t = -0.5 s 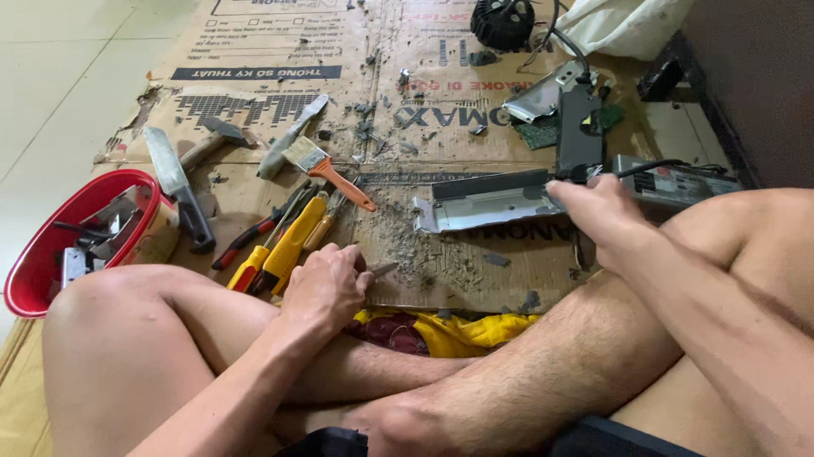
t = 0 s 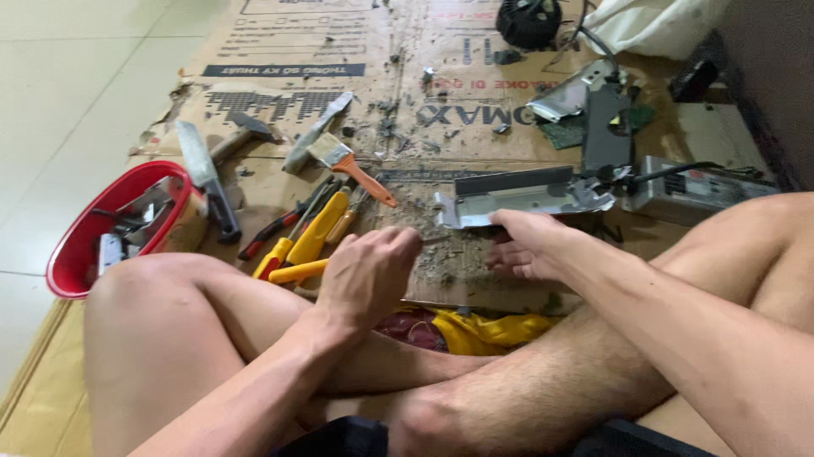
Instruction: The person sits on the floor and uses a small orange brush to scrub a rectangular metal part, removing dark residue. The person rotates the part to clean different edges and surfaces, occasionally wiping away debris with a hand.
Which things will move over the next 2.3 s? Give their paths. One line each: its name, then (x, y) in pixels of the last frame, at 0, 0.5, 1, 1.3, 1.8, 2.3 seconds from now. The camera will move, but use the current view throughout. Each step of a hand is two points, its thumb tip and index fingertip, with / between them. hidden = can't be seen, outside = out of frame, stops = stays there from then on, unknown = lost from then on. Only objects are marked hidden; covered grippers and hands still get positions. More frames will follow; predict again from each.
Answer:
rectangular metal casing part: (521, 203) (528, 220) (475, 215) stops
orange-yellow handled scraping tool: (315, 268) (293, 250) (370, 251) (381, 264) (377, 267) (384, 279)
left hand: (413, 251)/(410, 255) (398, 194)/(394, 206) (452, 230)/(444, 249) (456, 267)/(447, 275) (454, 265)/(442, 270) (464, 269)/(461, 281)
right hand: (487, 218)/(492, 240) (505, 253)/(523, 251) (519, 246)/(516, 232) (530, 250)/(510, 228) (533, 266)/(499, 220) (530, 270)/(499, 220)

